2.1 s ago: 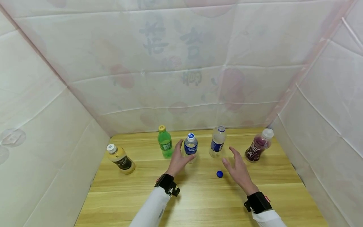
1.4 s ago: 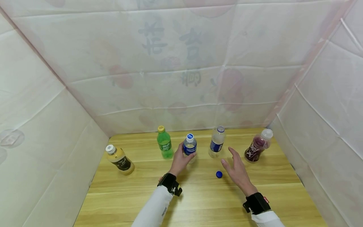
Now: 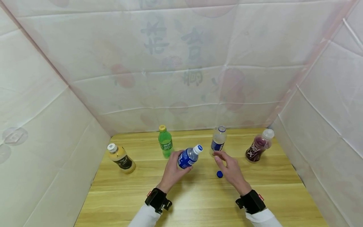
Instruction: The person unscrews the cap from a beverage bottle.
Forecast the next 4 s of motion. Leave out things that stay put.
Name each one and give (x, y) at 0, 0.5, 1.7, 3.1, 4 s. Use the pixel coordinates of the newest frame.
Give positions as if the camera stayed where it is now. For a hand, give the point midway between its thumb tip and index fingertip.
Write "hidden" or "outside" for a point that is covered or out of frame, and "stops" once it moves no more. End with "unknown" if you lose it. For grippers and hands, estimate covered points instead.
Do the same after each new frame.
clear Pocari Sweat bottle with blue label: (187, 159) (189, 163) stops
white bottle cap with blue top: (199, 149) (201, 153) stops
left hand: (185, 161) (186, 165) (186, 168) stops
right hand: (213, 156) (204, 152) (196, 155) stops

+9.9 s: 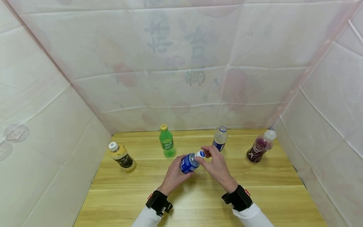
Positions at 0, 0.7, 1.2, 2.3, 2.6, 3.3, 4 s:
white bottle cap with blue top: (201, 154) (201, 155) (201, 155) (208, 160) (210, 166) (211, 172) (211, 174)
right hand: (196, 155) (196, 156) (196, 156) (203, 161) (205, 168) (206, 175) (207, 177)

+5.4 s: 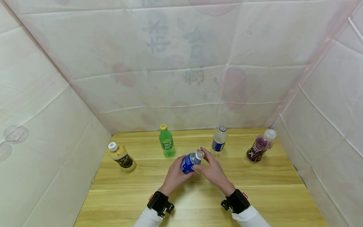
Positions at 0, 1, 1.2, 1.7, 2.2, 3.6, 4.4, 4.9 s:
clear Pocari Sweat bottle with blue label: (191, 163) (191, 162) (194, 159) (196, 149) (195, 144) stops
left hand: (188, 166) (188, 166) (185, 165) (176, 165) (172, 165) (166, 161) (159, 149) (161, 142)
right hand: (195, 158) (191, 160) (193, 156) (196, 143) (192, 138) (194, 138) (204, 159) (206, 164)

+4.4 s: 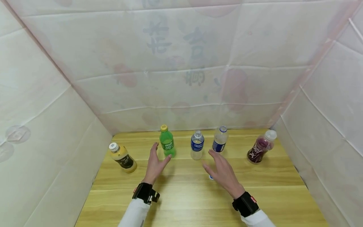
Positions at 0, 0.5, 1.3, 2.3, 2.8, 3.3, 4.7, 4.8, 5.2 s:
green soda bottle: (167, 143) (167, 143) (167, 142) (168, 151) (175, 158) (179, 165) (182, 169) stops
yellow bottle cap: (164, 127) (164, 127) (164, 128) (176, 139) (188, 147) (197, 155) stops
left hand: (160, 150) (162, 143) (165, 140) (167, 153) (174, 159) (180, 166) (183, 170) stops
right hand: (205, 160) (207, 164) (206, 166) (206, 163) (205, 159) (201, 155) (196, 158) stops

